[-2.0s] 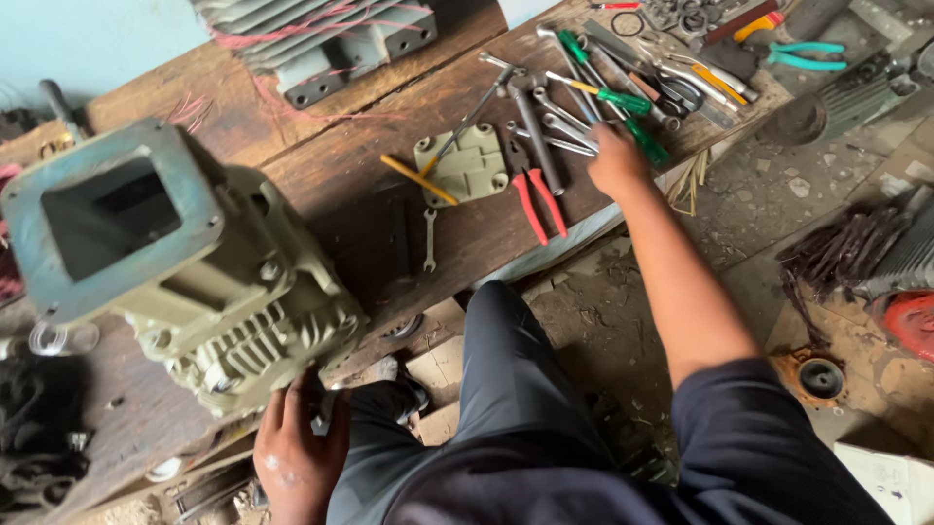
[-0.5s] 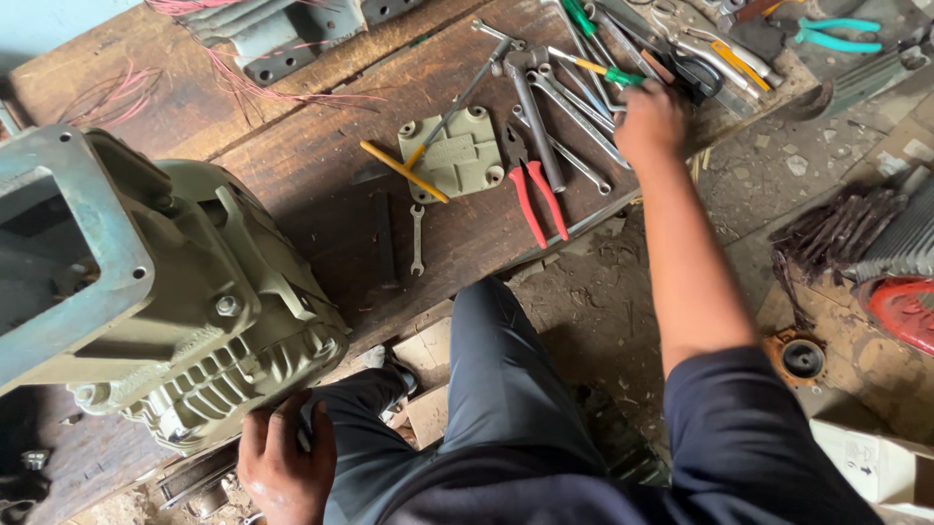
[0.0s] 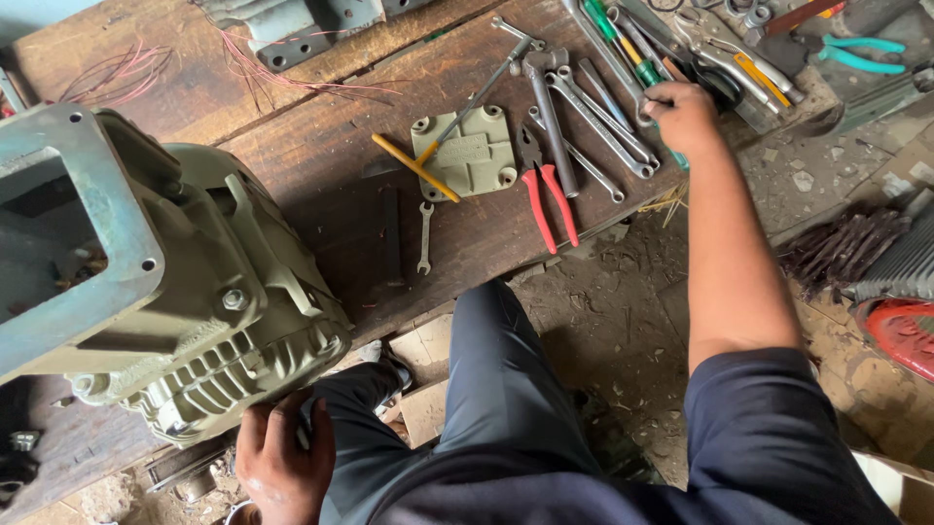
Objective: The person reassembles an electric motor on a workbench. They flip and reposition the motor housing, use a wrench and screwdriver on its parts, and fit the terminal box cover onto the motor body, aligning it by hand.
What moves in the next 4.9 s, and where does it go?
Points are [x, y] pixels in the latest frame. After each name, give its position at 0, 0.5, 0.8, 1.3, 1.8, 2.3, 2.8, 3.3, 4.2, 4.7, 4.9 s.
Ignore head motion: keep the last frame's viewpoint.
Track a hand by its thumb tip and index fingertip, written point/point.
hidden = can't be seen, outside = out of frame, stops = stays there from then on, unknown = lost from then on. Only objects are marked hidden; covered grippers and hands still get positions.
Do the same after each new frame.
pale green electric motor with blue-rimmed terminal box: [153, 292] [156, 288] [159, 289] [146, 300] [168, 270] [237, 243] [217, 258] [218, 271] [204, 259] [212, 271] [213, 274]
long double-ended ring wrench: hidden [661, 49] [661, 49] [650, 69] [552, 211] [434, 310] [432, 195] [479, 256] [371, 127] [326, 130] [368, 138]
left hand: [318, 400]/[303, 388] [313, 403]/[297, 391] [301, 407]/[291, 395] [295, 411]/[284, 406] [338, 399]/[309, 378] [359, 400]/[325, 362] [345, 393]/[297, 352] [379, 335]/[401, 318] [322, 319]/[247, 266] [314, 317]/[270, 266] [300, 310]/[274, 268]
right hand: [643, 103]/[640, 93] [694, 102]/[710, 93] [717, 114]/[724, 103] [678, 116]/[683, 103] [561, 257]/[541, 219] [469, 347]/[427, 294] [445, 211]/[432, 188] [473, 266]/[455, 255] [354, 161]/[358, 135] [311, 169]/[316, 124] [340, 190]/[369, 137]

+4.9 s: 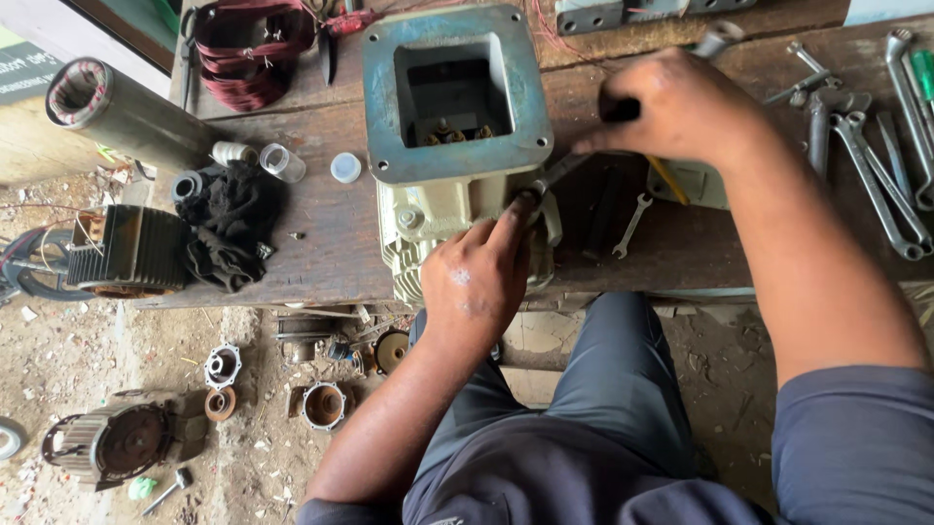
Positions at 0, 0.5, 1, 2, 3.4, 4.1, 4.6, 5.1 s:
pale green electric motor with blue-rimmed terminal box: [461, 182] [459, 171] [465, 153] [476, 155] [480, 170] [479, 166] [489, 152] [496, 172]
long double-ended ring wrench: [625, 117] [679, 154] [581, 300] [617, 297] [652, 105] [679, 143] [674, 141] [680, 155]
left hand: [525, 238]/[528, 195] [526, 221]/[522, 189] [528, 208]/[525, 167] [548, 252]/[545, 220] [543, 249]/[538, 238] [528, 301]/[520, 268] [533, 305]/[525, 334] [526, 330]/[510, 342]
right hand: [584, 153]/[628, 116] [680, 180]/[699, 148] [565, 412]/[582, 366] [600, 255]/[581, 250] [596, 162]/[612, 119] [610, 173]/[641, 135] [597, 175]/[620, 132] [599, 194]/[636, 158]

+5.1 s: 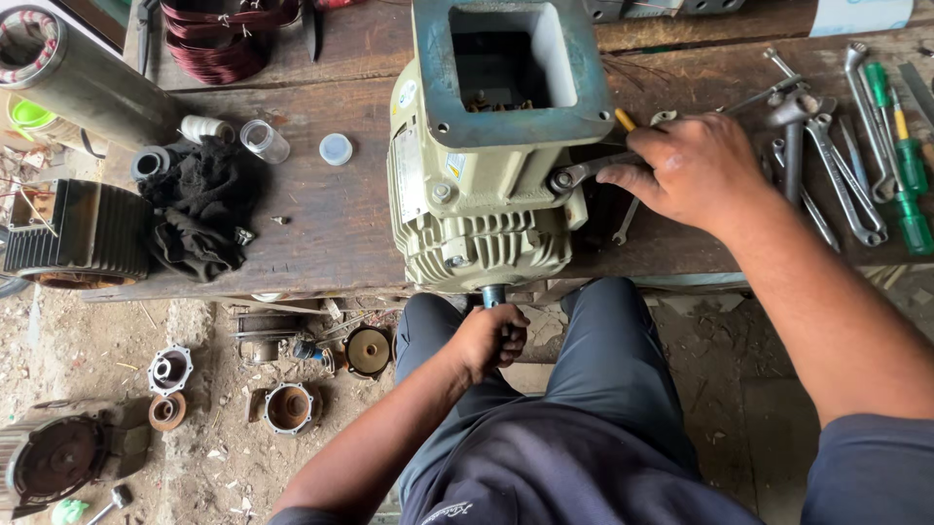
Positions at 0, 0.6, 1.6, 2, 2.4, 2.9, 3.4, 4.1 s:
long double-ended ring wrench: [679, 146] [685, 122] [679, 133] [684, 148] [703, 163] [710, 173] [696, 156] [621, 84]
left hand: [520, 319]/[505, 331] [547, 314]/[538, 329] [526, 202]/[426, 101] [528, 205]/[424, 116] [541, 206]/[429, 120] [546, 205]/[432, 118] [533, 191]/[428, 98] [432, 106]/[365, 55]
right hand: [601, 182]/[634, 148] [598, 168]/[633, 129] [602, 160]/[631, 126] [605, 176]/[638, 141] [616, 182]/[654, 156] [618, 180]/[666, 170] [624, 150]/[659, 150] [595, 78]/[601, 82]

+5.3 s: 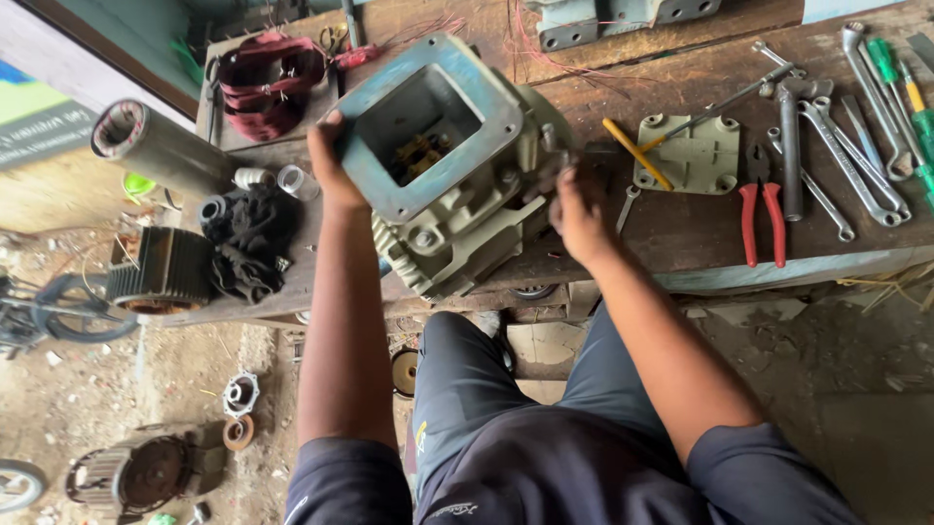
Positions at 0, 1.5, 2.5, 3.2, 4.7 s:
long double-ended ring wrench: [562, 175] [623, 135] [638, 66] [610, 150] [657, 103]
left hand: [319, 106]/[348, 96] [358, 131]/[377, 89] [361, 126]/[375, 89] [357, 130]/[374, 90] [465, 213]/[382, 86]
right hand: [565, 172]/[549, 173] [573, 136]/[597, 99] [606, 89]/[588, 67] [585, 140]/[592, 138] [622, 123]/[601, 109]

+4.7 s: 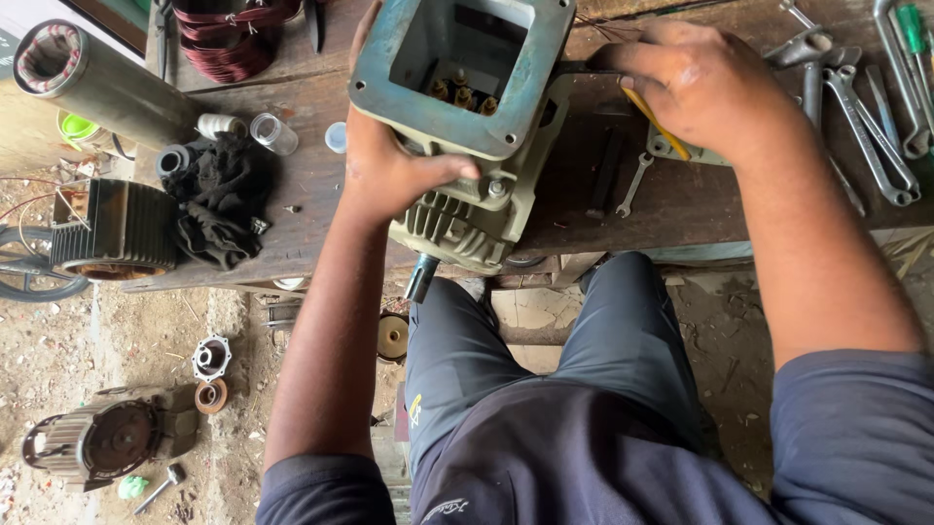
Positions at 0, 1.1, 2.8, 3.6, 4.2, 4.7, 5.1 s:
long double-ended ring wrench: [686, 61] [621, 158] hidden [627, 172] [680, 65] [631, 29] [641, 61]
left hand: [478, 178]/[384, 22] [501, 142]/[404, 27] [485, 168]/[417, 83] [491, 159]/[375, 42] [487, 161]/[416, 75] [472, 188]/[413, 91] [474, 191]/[411, 94]
right hand: [644, 83]/[623, 65] [591, 135]/[596, 100] unknown

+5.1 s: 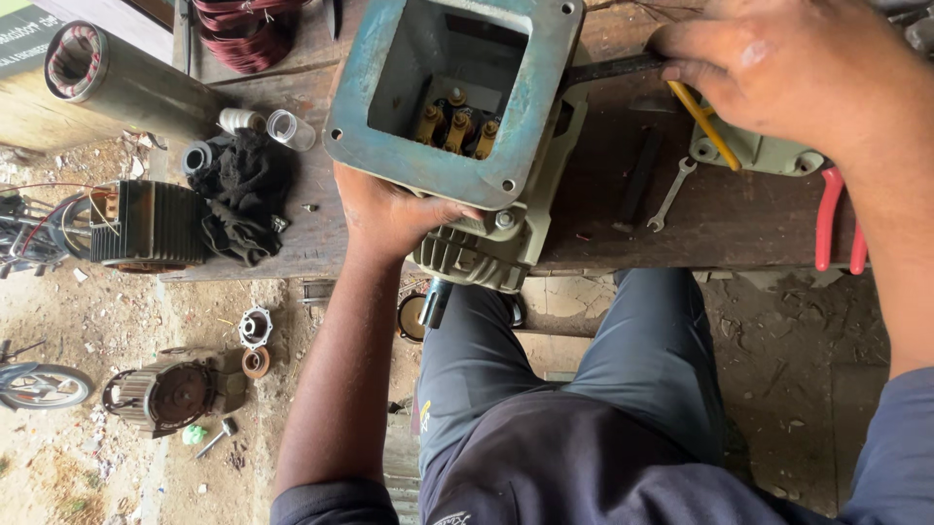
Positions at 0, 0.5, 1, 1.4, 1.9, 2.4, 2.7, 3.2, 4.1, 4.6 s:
long double-ended ring wrench: [686, 55] [688, 50] [714, 54] [731, 52] [726, 76] [723, 85] [718, 89] [702, 82] [678, 62] [659, 64]
left hand: [479, 214]/[416, 103] [487, 215]/[420, 107] [490, 214]/[423, 97] [487, 200]/[432, 99] [491, 191]/[433, 100] [500, 180]/[437, 93] [501, 180]/[422, 65] [494, 220]/[353, 85] [513, 95]/[456, 107] [516, 87]/[470, 77]
right hand: [688, 69]/[681, 45] [682, 65]/[676, 39] [723, 67]/[745, 26] [705, 69]/[759, 39] [693, 91]/[759, 79] [687, 99]/[753, 100] [684, 102]/[751, 106] [671, 89]/[734, 92] [639, 71]/[709, 77] [640, 78]/[687, 75]

